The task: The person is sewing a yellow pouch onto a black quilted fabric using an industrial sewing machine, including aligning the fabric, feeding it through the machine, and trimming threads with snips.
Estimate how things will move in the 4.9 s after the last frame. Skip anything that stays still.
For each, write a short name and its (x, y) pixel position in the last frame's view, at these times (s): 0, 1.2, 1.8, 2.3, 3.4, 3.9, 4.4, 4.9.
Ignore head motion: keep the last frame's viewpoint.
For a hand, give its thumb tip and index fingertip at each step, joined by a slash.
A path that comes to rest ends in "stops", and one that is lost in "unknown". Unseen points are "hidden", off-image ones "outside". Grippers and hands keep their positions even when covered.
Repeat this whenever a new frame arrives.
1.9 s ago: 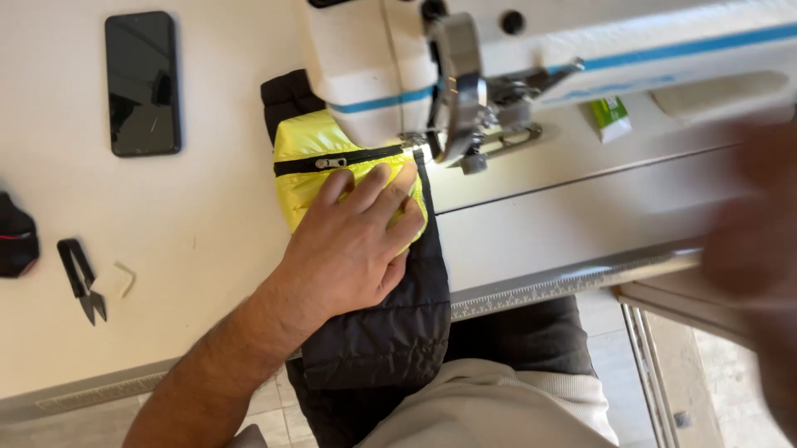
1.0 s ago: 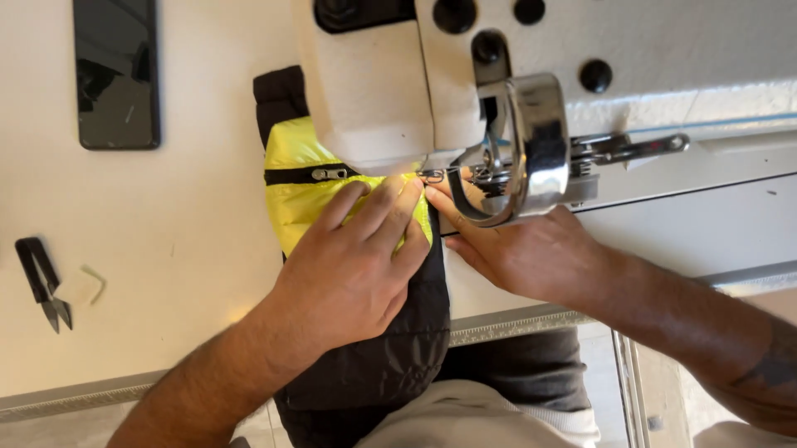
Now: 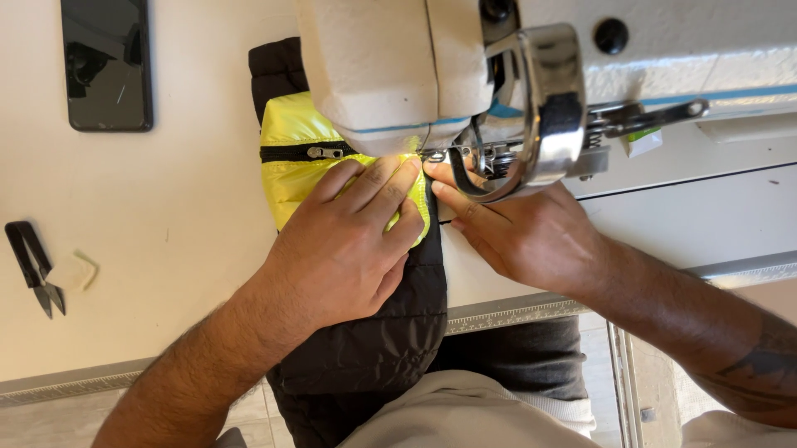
right hand: (454, 211)/(435, 178) (523, 169)/(524, 185) (490, 164)/(507, 146) (501, 123)/(505, 109) (532, 109)/(512, 107) (458, 152)/(467, 134) (444, 190)/(495, 169) (448, 187)/(507, 183)

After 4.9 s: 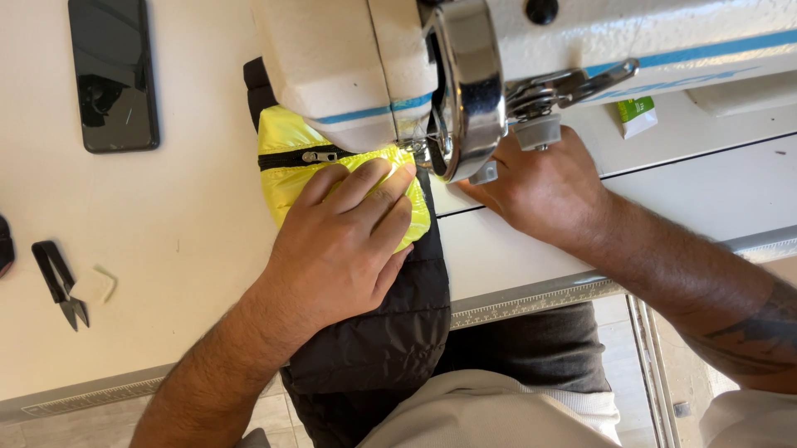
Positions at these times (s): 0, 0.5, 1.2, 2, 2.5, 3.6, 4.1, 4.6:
left hand: (406, 241)/(400, 206) (407, 241)/(402, 204) (403, 239)/(403, 200) (403, 230)/(394, 213) (397, 234)/(394, 217) (396, 224)/(391, 206) (393, 219)/(389, 202) (389, 210)/(398, 188)
right hand: (446, 185)/(504, 176) (439, 179)/(475, 125) (446, 166)/(464, 145) (517, 134)/(520, 150) (488, 142)/(475, 147) (498, 138)/(476, 124) (501, 144)/(486, 135) (516, 146)/(503, 137)

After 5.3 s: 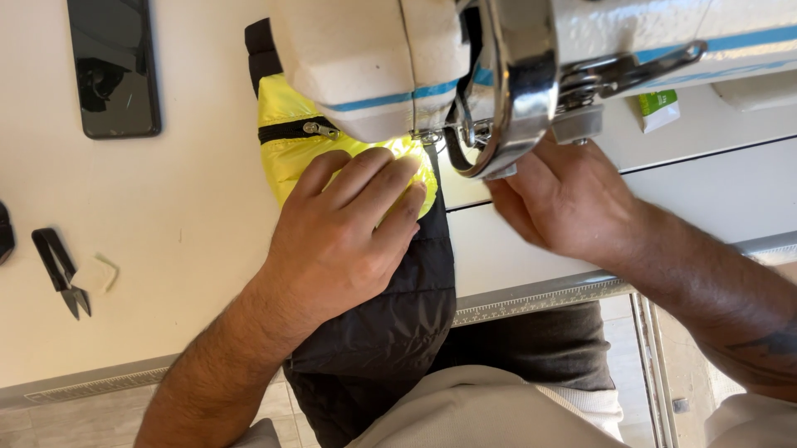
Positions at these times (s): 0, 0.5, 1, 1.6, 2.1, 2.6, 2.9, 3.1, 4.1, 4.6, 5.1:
black quilted fabric with yellow zippered pouch: (354, 183) (348, 185) (351, 185) (351, 185) (352, 187) (358, 187) (361, 190) (365, 192) stops
silver metal snips: hidden (450, 225) (469, 216) (451, 185) (437, 162) stops
left hand: (413, 192)/(409, 193) (408, 193)/(401, 202) (405, 187)/(405, 211) (406, 193)/(409, 208) (407, 191)/(410, 210) (428, 191)/(408, 215) (403, 192)/(408, 231) (413, 194)/(418, 212) (400, 186)/(406, 226) (432, 191)/(417, 219) (430, 195)/(417, 224)
right hand: (494, 175)/(492, 154) (443, 180)/(431, 187) (464, 187)/(444, 189) (452, 176)/(485, 134) (443, 172)/(463, 162) (448, 171)/(485, 145) (448, 169)/(486, 166) (448, 175)/(498, 175) (475, 154)/(446, 155) (443, 166)/(440, 152) (440, 170)/(469, 181)

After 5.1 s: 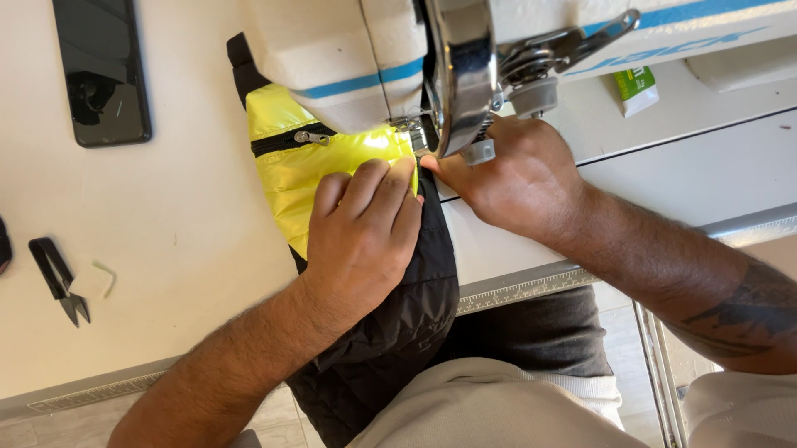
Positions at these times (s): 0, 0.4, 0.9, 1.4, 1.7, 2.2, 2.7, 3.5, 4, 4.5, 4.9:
left hand: (414, 184)/(403, 212) (414, 186)/(401, 212) (414, 187)/(403, 212) (408, 201)/(401, 224) (395, 197)/(390, 231) (391, 194)/(389, 230) (408, 211)/(388, 207) (383, 188)/(382, 204) (393, 187)/(384, 209) (392, 187)/(385, 212) (396, 183)/(387, 224)
right hand: (425, 160)/(455, 170) (429, 161)/(461, 170) (422, 162)/(452, 172) (499, 112)/(493, 114) (525, 129)/(521, 145) (512, 147)/(514, 99) (536, 122)/(531, 141) (442, 152)/(464, 99) (437, 136)/(451, 110) (435, 146)/(452, 102) (439, 147)/(448, 117)

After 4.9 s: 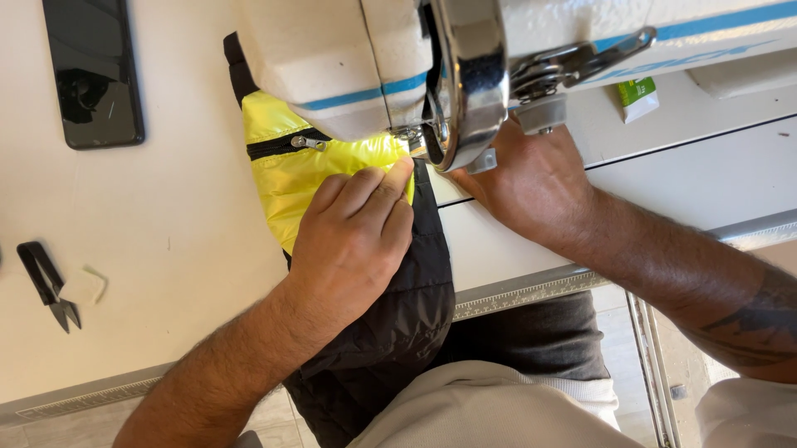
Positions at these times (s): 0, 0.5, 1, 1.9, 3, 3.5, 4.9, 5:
black quilted fabric with yellow zippered pouch: (344, 192) (342, 191) (342, 190) (337, 185) (335, 175) (335, 171) (324, 178) (325, 180)
silver metal snips: (422, 153) hidden hidden hidden hidden hidden (519, 127) (519, 127)
left hand: (397, 189)/(387, 231) (398, 205)/(393, 233) (405, 214)/(400, 216) (398, 211)/(394, 220) (392, 200)/(386, 214) (381, 191)/(378, 197) (396, 193)/(379, 188) (399, 203)/(386, 184)
right hand: (440, 151)/(448, 121) (502, 113)/(490, 89) (446, 177)/(419, 166) (455, 175)/(413, 156) (451, 183)/(430, 172) (435, 200)/(432, 190) (405, 190)/(426, 212) (405, 195)/(424, 215)

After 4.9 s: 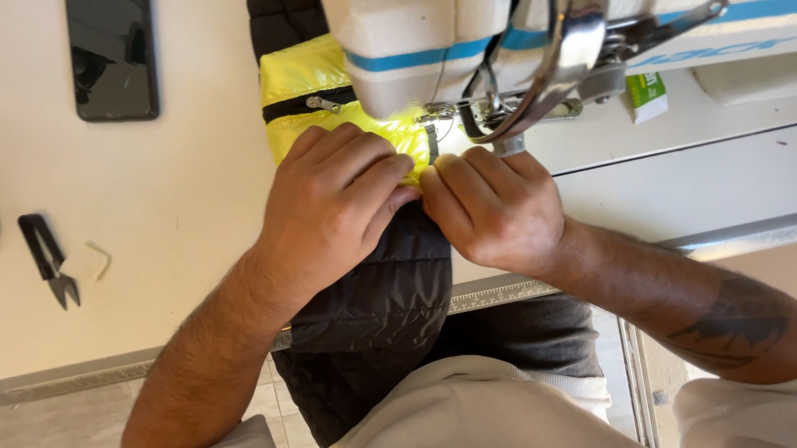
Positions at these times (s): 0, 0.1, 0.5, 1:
left hand: (421, 179)/(405, 173) (424, 188)/(411, 169) (422, 184)/(410, 184) (423, 163)/(409, 189)
right hand: (432, 175)/(449, 199) (431, 180)/(447, 202) (437, 180)/(469, 219) (500, 140)/(518, 168)

